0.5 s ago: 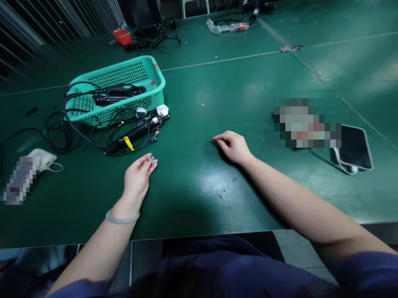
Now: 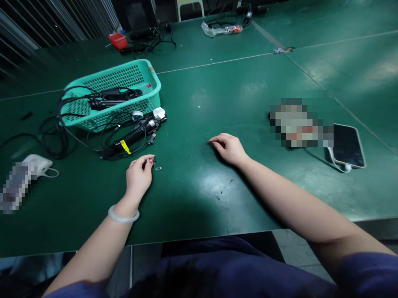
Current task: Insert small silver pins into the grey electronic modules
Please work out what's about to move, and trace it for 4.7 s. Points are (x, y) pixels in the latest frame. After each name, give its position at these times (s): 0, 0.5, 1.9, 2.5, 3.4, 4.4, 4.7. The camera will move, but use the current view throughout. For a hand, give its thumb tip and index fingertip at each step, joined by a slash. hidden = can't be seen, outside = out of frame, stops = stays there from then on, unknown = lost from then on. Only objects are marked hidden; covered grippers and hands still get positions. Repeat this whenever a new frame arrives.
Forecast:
small grey electronic module: (149, 162) (190, 146) (203, 148) (205, 151) (196, 142) (204, 149) (205, 151)
left hand: (151, 160)/(155, 156) (190, 139)/(194, 136) (207, 149)/(205, 143) (210, 154)/(208, 148) (197, 143)/(195, 137) (208, 151)/(208, 142) (208, 151)/(208, 144)
right hand: (213, 142)/(208, 142) (212, 144)/(208, 146) (210, 148)/(210, 146) (205, 151)/(208, 151) (207, 155)/(202, 152) (206, 146)/(206, 148) (206, 148)/(207, 149)

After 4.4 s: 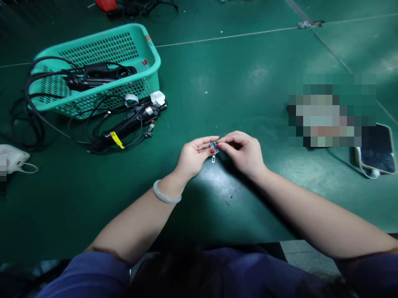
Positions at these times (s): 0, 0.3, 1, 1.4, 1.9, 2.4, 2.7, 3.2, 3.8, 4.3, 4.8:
small grey electronic module: (214, 147) (215, 149) (207, 142) (203, 138) (210, 141) (211, 143) (211, 144) (203, 135) (203, 137) (208, 141) (212, 144)
left hand: (219, 149)/(218, 138) (219, 149)/(218, 140) (210, 141)/(209, 131) (203, 138)/(203, 132) (213, 144)/(211, 134) (218, 149)/(210, 139) (218, 148)/(210, 140) (203, 137)/(202, 132) (203, 138)/(203, 131) (213, 144)/(210, 135) (218, 149)/(213, 139)
right hand: (217, 143)/(217, 145) (216, 145)/(217, 147) (223, 140)/(215, 137) (211, 157)/(210, 158) (215, 149)/(214, 150) (217, 148)/(218, 149) (218, 148)/(216, 148) (225, 138)/(218, 136) (221, 145)/(213, 144) (221, 144)/(218, 145) (223, 143)/(213, 143)

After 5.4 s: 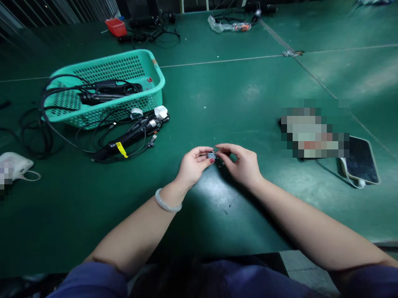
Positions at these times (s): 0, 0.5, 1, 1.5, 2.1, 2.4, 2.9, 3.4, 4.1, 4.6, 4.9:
small grey electronic module: (211, 156) (211, 155) (202, 148) (211, 155) (216, 162) (214, 158) (206, 150) (207, 151) stops
left hand: (216, 159)/(212, 150) (218, 159)/(212, 151) (203, 149)/(203, 143) (211, 154)/(216, 148) (218, 161)/(223, 156) (213, 158)/(218, 150) (206, 151)/(209, 144) stops
right hand: (220, 154)/(215, 147) (217, 157)/(211, 149) (213, 162)/(214, 162) (225, 150)/(221, 155) (222, 158)/(216, 165) (226, 152)/(220, 156) (226, 157)/(222, 163) unknown

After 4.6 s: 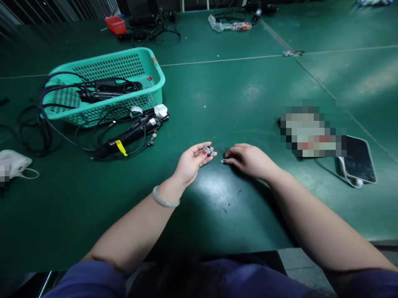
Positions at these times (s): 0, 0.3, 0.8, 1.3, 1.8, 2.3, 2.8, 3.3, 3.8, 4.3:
small grey electronic module: (208, 151) (209, 151) (209, 151) (208, 150) (208, 151) (212, 154) (212, 154) (201, 147) (148, 168) (141, 162)
silver rectangular slotted clip: (223, 161) (224, 161) (222, 161) (218, 159) (216, 159) (220, 153) (215, 154) (212, 159) (209, 164) (205, 168)
left hand: (208, 151)/(211, 144) (208, 151)/(210, 144) (209, 151)/(211, 145) (208, 151)/(210, 144) (209, 153)/(210, 145) (215, 157)/(212, 149) (217, 159)/(213, 150) (202, 150)/(202, 142) (152, 167)/(152, 160) (142, 163)/(147, 156)
right hand: (226, 159)/(225, 159) (230, 156)/(226, 160) (227, 158)/(219, 162) (224, 158)/(218, 158) (220, 157)/(219, 159) (227, 149)/(222, 153) (221, 152)/(216, 155) (224, 144)/(219, 146) (224, 147)/(219, 145) (225, 148)/(219, 145)

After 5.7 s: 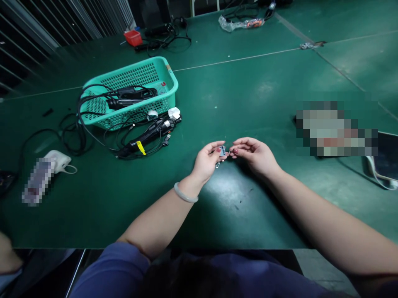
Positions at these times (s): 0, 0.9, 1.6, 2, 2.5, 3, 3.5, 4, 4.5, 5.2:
small grey electronic module: (222, 151) (227, 151) (228, 152) (229, 153) (212, 143) (214, 144) (223, 148) (221, 146) (217, 144) (226, 152)
left hand: (222, 148)/(224, 144) (230, 155)/(229, 142) (231, 156)/(230, 143) (233, 158)/(232, 146) (211, 143)/(211, 138) (214, 144)/(215, 138) (227, 152)/(223, 144) (222, 148)/(218, 141) (217, 145)/(217, 140) (231, 150)/(230, 149)
right hand: (233, 150)/(234, 144) (232, 149)/(233, 136) (232, 149)/(234, 135) (232, 150)/(233, 135) (223, 160)/(223, 157) (220, 158)/(219, 159) (231, 146)/(229, 149) (233, 146)/(229, 148) (226, 156)/(224, 159) (231, 151)/(228, 155)

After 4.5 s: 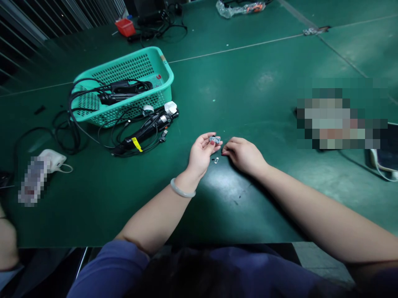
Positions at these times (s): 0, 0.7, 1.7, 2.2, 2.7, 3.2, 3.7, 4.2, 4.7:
small grey electronic module: (215, 139) (224, 147) (215, 139) (219, 143) (214, 140) (214, 140) (216, 140) (222, 146) (220, 142)
silver rectangular slotted clip: (216, 161) (216, 161) (216, 161) (216, 161) (216, 161) (222, 155) (222, 153) (227, 142) hidden
left hand: (215, 140)/(215, 135) (229, 145)/(228, 144) (217, 141)/(215, 135) (223, 146)/(219, 139) (217, 142)/(213, 136) (218, 142)/(214, 135) (220, 143)/(215, 136) (226, 150)/(223, 141) (224, 146)/(220, 138)
right hand: (224, 151)/(223, 154) (229, 145)/(226, 150) (223, 151)/(221, 152) (228, 145)/(227, 145) (219, 157)/(221, 154) (224, 158)/(221, 155) (225, 153)/(224, 156) (232, 142)/(229, 145) (232, 138)/(229, 140)

